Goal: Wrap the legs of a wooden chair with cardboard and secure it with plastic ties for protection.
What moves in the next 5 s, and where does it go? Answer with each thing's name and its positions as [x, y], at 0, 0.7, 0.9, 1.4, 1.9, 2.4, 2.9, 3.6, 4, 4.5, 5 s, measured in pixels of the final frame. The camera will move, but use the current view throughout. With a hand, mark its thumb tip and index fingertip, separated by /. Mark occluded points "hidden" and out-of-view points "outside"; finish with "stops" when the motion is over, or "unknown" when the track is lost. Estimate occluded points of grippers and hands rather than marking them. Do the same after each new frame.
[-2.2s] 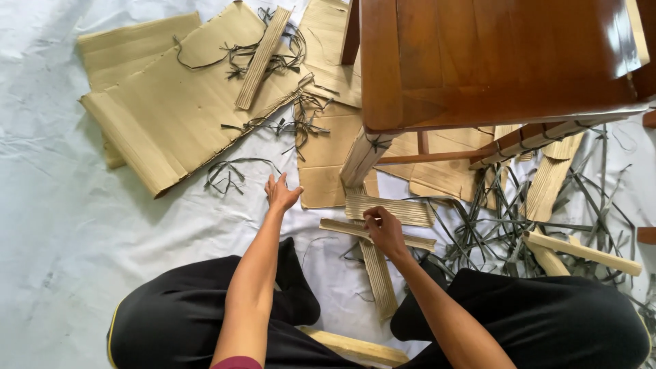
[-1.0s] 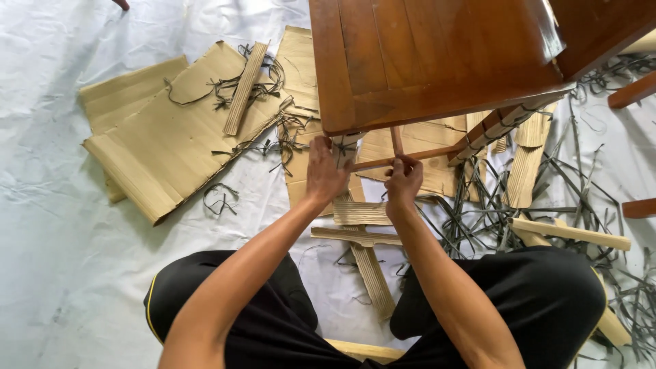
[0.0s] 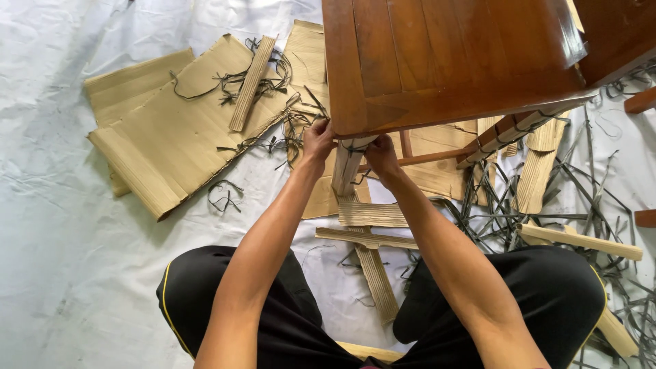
dark plastic tie: [348, 154] [346, 167] [347, 168] [346, 183] [341, 182] [344, 167] [347, 167] [346, 156] [343, 155] [349, 153] [346, 163]
left hand: [336, 118]/[340, 124] [337, 163]/[338, 153] [339, 173]/[341, 163] [342, 194]/[345, 183] [345, 195]/[347, 186] [335, 172]/[342, 161] [346, 158]/[341, 166] [303, 144]/[305, 146] [307, 135]/[304, 139] [340, 145]/[337, 146] [341, 152]/[339, 156]
right hand: [364, 142]/[358, 141] [365, 172]/[360, 160] [358, 166]/[356, 160] [347, 169]/[346, 161] [345, 171]/[344, 164] [344, 175]/[343, 167] [349, 176]/[349, 170] [368, 160]/[370, 165] [360, 164]/[363, 162] [360, 157]/[358, 159] [351, 164]/[344, 170]

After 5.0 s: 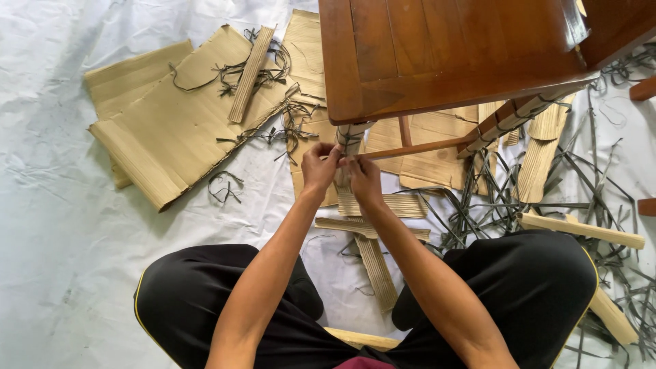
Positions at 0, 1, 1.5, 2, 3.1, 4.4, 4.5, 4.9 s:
left hand: [339, 145]/[338, 149] [343, 153]/[340, 149] [342, 153]/[340, 151] [343, 153]/[340, 150] [332, 154]/[337, 150] [327, 173]/[323, 167] [323, 191]/[320, 183] [297, 188]/[290, 176]
right hand: [350, 157]/[343, 164] [351, 161]/[354, 153] [353, 160]/[355, 154] [350, 152]/[352, 151] [344, 156]/[344, 149] [384, 178]/[385, 181] [382, 197]/[384, 199] [364, 217]/[363, 207]

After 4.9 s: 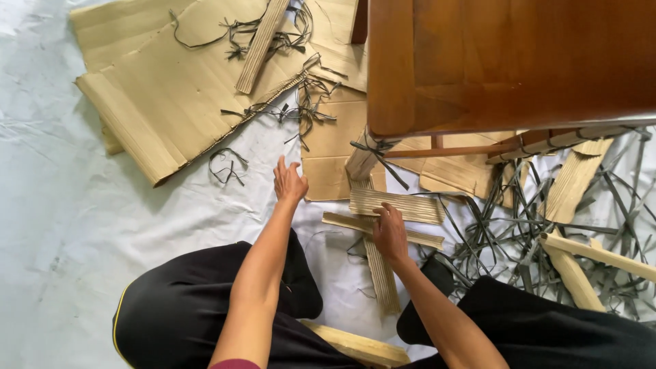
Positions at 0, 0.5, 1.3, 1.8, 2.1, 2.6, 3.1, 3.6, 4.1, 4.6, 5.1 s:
dark plastic tie: [301, 129] [311, 137] [379, 230] [362, 219] [334, 213] [362, 190] [370, 157] [361, 169] [357, 187] [355, 185] [360, 188]
left hand: [303, 177]/[297, 163] [317, 158]/[308, 148] [372, 264]/[379, 256] [358, 195]/[367, 199] [327, 191]/[340, 190] [366, 194]/[377, 188] [349, 138]/[363, 115] [338, 156]/[332, 159] [342, 185]/[338, 187] [354, 205]/[352, 201] [356, 194]/[358, 190]
right hand: [376, 221]/[377, 211] [378, 215]/[377, 210] [381, 203]/[374, 207] [362, 228]/[363, 229] [351, 240]/[356, 240] [370, 207]/[371, 206] [393, 139]/[392, 130] [392, 171]/[389, 171] [371, 197]/[372, 189] [365, 191]/[365, 180] [361, 194]/[356, 183]

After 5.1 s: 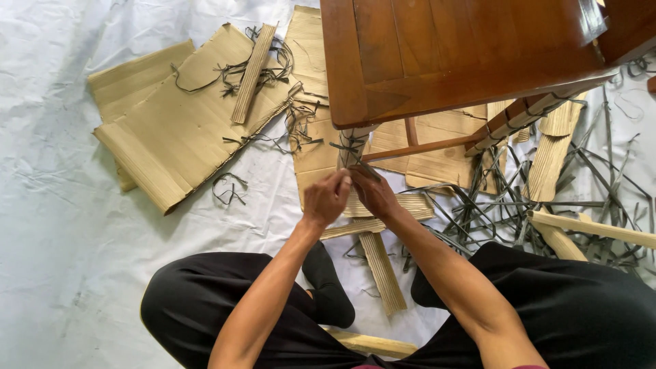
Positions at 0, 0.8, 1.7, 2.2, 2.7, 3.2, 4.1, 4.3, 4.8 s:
dark plastic tie: [348, 172] [349, 167] [351, 156] [348, 155] [353, 153] [349, 164] [350, 162] stops
left hand: [345, 178]/[347, 175] [351, 163]/[350, 172] [328, 148]/[331, 151] [329, 147]/[330, 151] [347, 156]/[345, 155] stops
right hand: [352, 180]/[345, 171] [355, 177]/[355, 169] [370, 161]/[376, 156] [360, 161]/[363, 162] [364, 159]/[362, 159] [349, 169]/[342, 173] [357, 158]/[354, 163] [358, 158]/[354, 161] [359, 158]/[354, 157]

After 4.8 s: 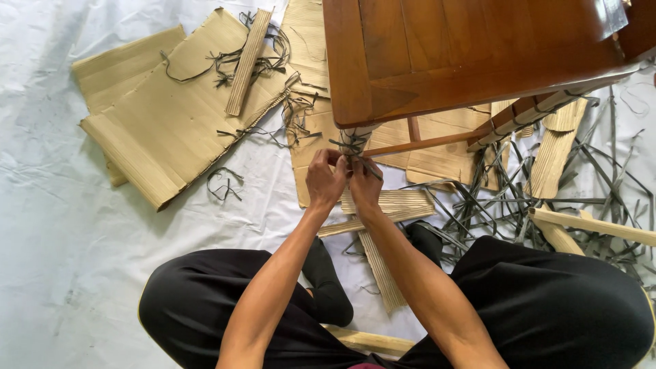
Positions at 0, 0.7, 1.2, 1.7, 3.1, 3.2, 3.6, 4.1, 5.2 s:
dark plastic tie: [265, 132] [265, 132] [265, 132] [267, 149] [340, 150] [342, 152] [334, 161] [330, 188] [332, 183]
left hand: [343, 157]/[340, 158] [313, 180]/[308, 174] [299, 165]/[298, 153] [302, 167]/[299, 162] [322, 143]/[331, 126] [323, 145]/[332, 137] [317, 159]/[318, 160] [328, 188]/[327, 185] [335, 189]/[337, 176]
right hand: [355, 158]/[350, 156] [377, 196]/[379, 196] [368, 231]/[368, 215] [372, 237]/[371, 222] [371, 141]/[368, 142] [364, 144]/[364, 144] [365, 156]/[365, 156] [351, 191]/[347, 182] [342, 190]/[340, 182]

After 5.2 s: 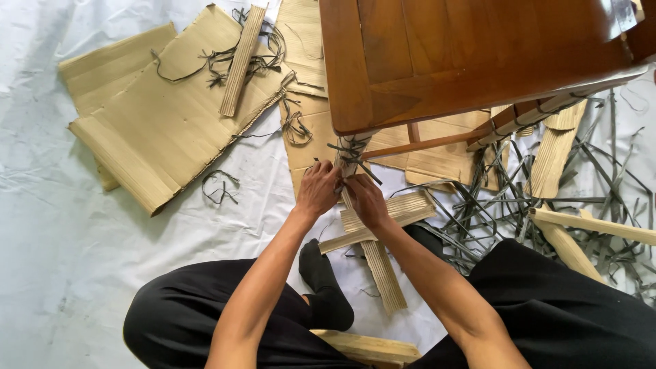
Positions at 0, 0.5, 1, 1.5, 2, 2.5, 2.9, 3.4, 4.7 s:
dark plastic tie: [338, 181] [339, 174] [345, 163] [344, 167] [344, 166] [344, 170] [341, 179] [343, 178] [342, 171]
left hand: [339, 185]/[340, 172] [342, 173]/[344, 180] [318, 157]/[318, 160] [318, 157]/[319, 161] [331, 155]/[329, 160] [341, 166]/[338, 166] [341, 169]/[342, 171] [341, 174]/[339, 173] [312, 176]/[307, 174]
right hand: [346, 187]/[344, 179] [347, 184]/[347, 177] [376, 165]/[370, 170] [357, 172]/[366, 166] [360, 168]/[357, 171] [353, 172]/[349, 175] [346, 179]/[341, 181] [351, 173]/[345, 178] [371, 190]/[371, 190]

